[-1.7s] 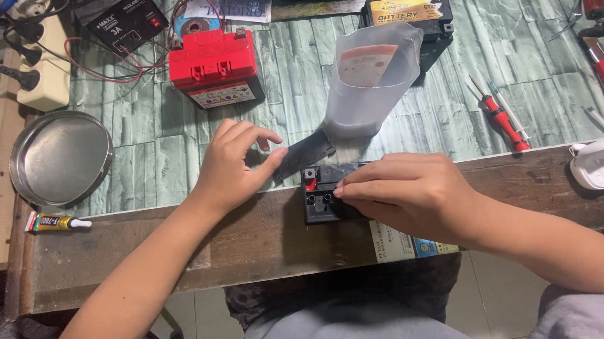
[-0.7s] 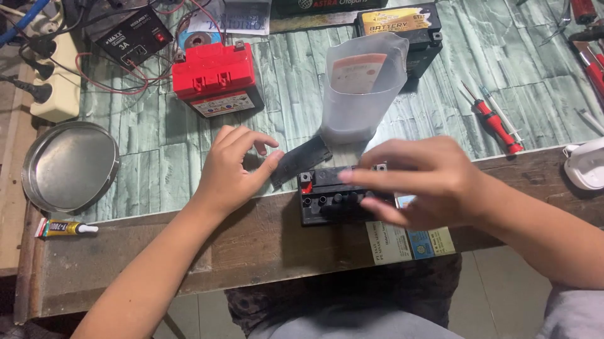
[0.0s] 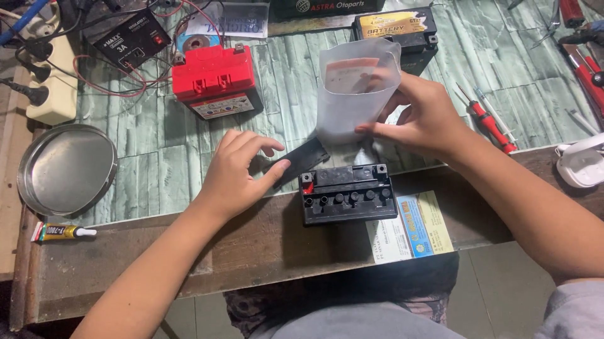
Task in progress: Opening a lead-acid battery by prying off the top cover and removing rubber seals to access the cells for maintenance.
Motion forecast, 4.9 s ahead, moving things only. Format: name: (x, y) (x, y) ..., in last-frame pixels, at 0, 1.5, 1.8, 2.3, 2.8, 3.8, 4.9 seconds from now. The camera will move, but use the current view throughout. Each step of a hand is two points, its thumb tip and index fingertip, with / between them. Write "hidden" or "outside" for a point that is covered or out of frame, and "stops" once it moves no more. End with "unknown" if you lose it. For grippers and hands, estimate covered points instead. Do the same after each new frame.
small black rubber cap: hidden (339, 194) (326, 200) stops
small black rubber cap: hidden hidden hidden hidden hidden (338, 200) (310, 202)
left hand: (286, 163)/(281, 152) (286, 179)/(283, 156) stops
right hand: (361, 130)/(364, 77) (341, 204)/(338, 197) (328, 206)/(322, 202) (336, 210)/(321, 203) (397, 106)/(405, 104) (342, 205)/(339, 200) (312, 206)/(308, 203)

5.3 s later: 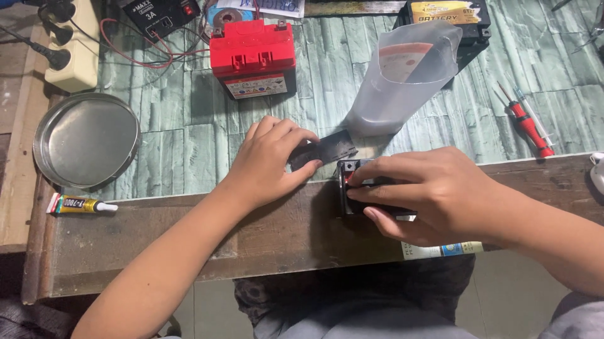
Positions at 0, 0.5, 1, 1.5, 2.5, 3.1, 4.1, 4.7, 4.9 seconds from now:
flat black battery cover: (322, 152) (322, 148) (310, 134) (329, 133) (378, 170) (395, 171) (394, 190) stops
left hand: (317, 165)/(314, 144) (316, 165)/(306, 140) (312, 145)/(306, 134) (313, 147)/(312, 138) (354, 183)/(378, 190) (363, 195)/(355, 163) (355, 207)/(357, 182) (359, 204)/(362, 192) (360, 204)/(363, 195)
right hand: (368, 209)/(357, 200) (456, 98)/(447, 122) (428, 112)/(435, 130) (434, 144)/(429, 112) (419, 178)/(411, 152) (420, 182)/(412, 147) (427, 210)/(422, 171) (422, 201)/(423, 174) (421, 202)/(421, 175)

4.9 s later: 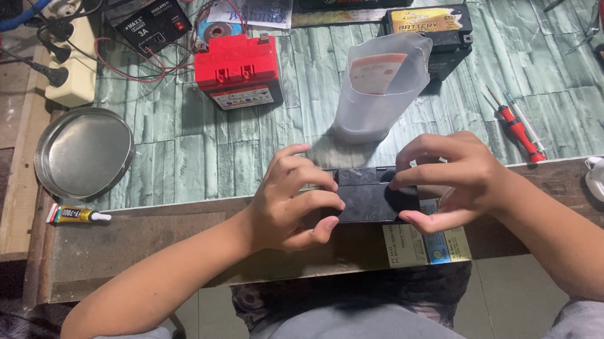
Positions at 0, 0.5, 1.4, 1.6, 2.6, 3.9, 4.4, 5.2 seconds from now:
red screwdriver: (517, 127) (517, 127) (490, 105) (466, 158) (389, 189) (474, 198) (461, 229) (409, 222)
left hand: (335, 215)/(338, 206) (341, 227)/(340, 219) (341, 222)/(340, 219) (341, 222)/(339, 219) (342, 241)/(339, 218) (332, 227)/(341, 218) (332, 228)/(339, 218) (336, 235)/(341, 218)
right hand: (399, 212)/(399, 184) (488, 90)/(490, 87) (483, 104)/(476, 97) (463, 156)/(450, 147) (385, 202)/(373, 194) (474, 199)/(456, 199) (463, 235)/(443, 227) (408, 234)/(392, 223)

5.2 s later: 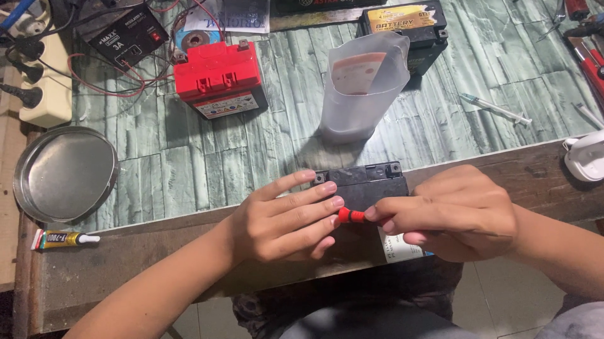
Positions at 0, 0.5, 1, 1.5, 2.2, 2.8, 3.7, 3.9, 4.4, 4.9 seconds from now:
red screwdriver: (401, 218) (394, 228) (439, 203) (456, 193) (451, 190) (460, 191) stops
left hand: (332, 238)/(335, 220) (329, 237)/(328, 222) (328, 236)/(323, 225) stops
right hand: (401, 232)/(385, 221) (386, 243)/(371, 231) (437, 210)/(422, 198) (459, 193)/(443, 195) (453, 190)/(435, 188) (448, 189)/(428, 186) (445, 188)/(430, 187) stops

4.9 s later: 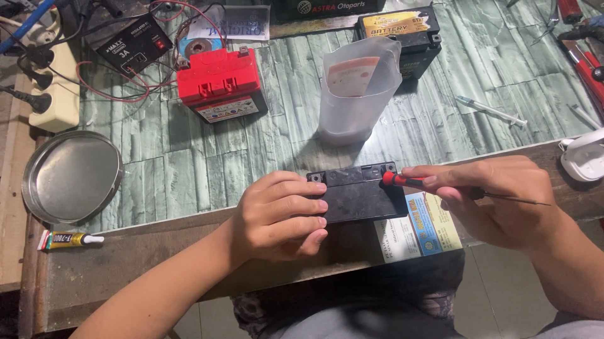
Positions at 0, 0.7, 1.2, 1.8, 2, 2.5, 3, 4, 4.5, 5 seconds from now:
flat black battery cover: (360, 202) (360, 202) (360, 203) (360, 201) (360, 201) (360, 201) (369, 208) (143, 65) outside (382, 18)
black lead-acid battery: (359, 194) (359, 194) (358, 197) (359, 195) (359, 195) (359, 195) (367, 201) (168, 93) outside (377, 27)
battery with yellow top label: (401, 37) (401, 37) (401, 37) (401, 37) (401, 37) (401, 37) (397, 42) (462, 212) (359, 241) (352, 243)
red screwdriver: (455, 189) (419, 233) (457, 186) (473, 167) (471, 174) stops
left hand: (325, 228)/(320, 223) (329, 232)/(320, 223) (329, 231)/(320, 224) (329, 232)/(323, 218) (333, 230)/(329, 192) (357, 235)/(356, 159) (357, 237)/(348, 185) (201, 150)/(181, 53) (373, 3)/outside (371, 53)/(362, 7)
right hand: (441, 188)/(428, 188) (408, 235)/(386, 229) (458, 185)/(433, 175) (450, 155)/(454, 120) (442, 162)/(464, 106) (452, 154)/(458, 113) (407, 85)/outside (472, 249)/(455, 171) (370, 265)/(350, 209) (367, 265)/(347, 211)

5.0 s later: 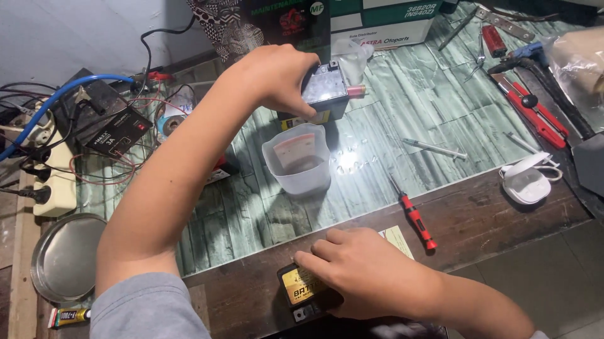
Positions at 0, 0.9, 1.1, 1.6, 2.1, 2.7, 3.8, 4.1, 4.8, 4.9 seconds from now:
flat black battery cover: (316, 89) (300, 101) stops
black lead-acid battery: (314, 95) (301, 103) stops
battery with yellow top label: (317, 287) (322, 274) (322, 274) (324, 274) (307, 240) (315, 242) stops
red screwdriver: (412, 213) (412, 213) (416, 215) (420, 219) (381, 184) (375, 186) (386, 184) (387, 188) (383, 212) (381, 218)
left hand: (311, 119)/(298, 82) (259, 124)/(253, 57) (185, 157)/(173, 135) (325, 327)/(292, 257) (301, 282)/(281, 227) (304, 278)/(284, 222) (304, 285)/(300, 251) (303, 281)/(301, 250) stops
right hand: (332, 307)/(307, 260) (406, 226)/(416, 198) (409, 215)/(417, 204) (407, 214)/(414, 200) (395, 163)/(383, 172) (398, 174)/(382, 182) (395, 167)/(389, 184) (396, 172)/(390, 189) (389, 209)/(398, 221) (386, 224)/(394, 229)

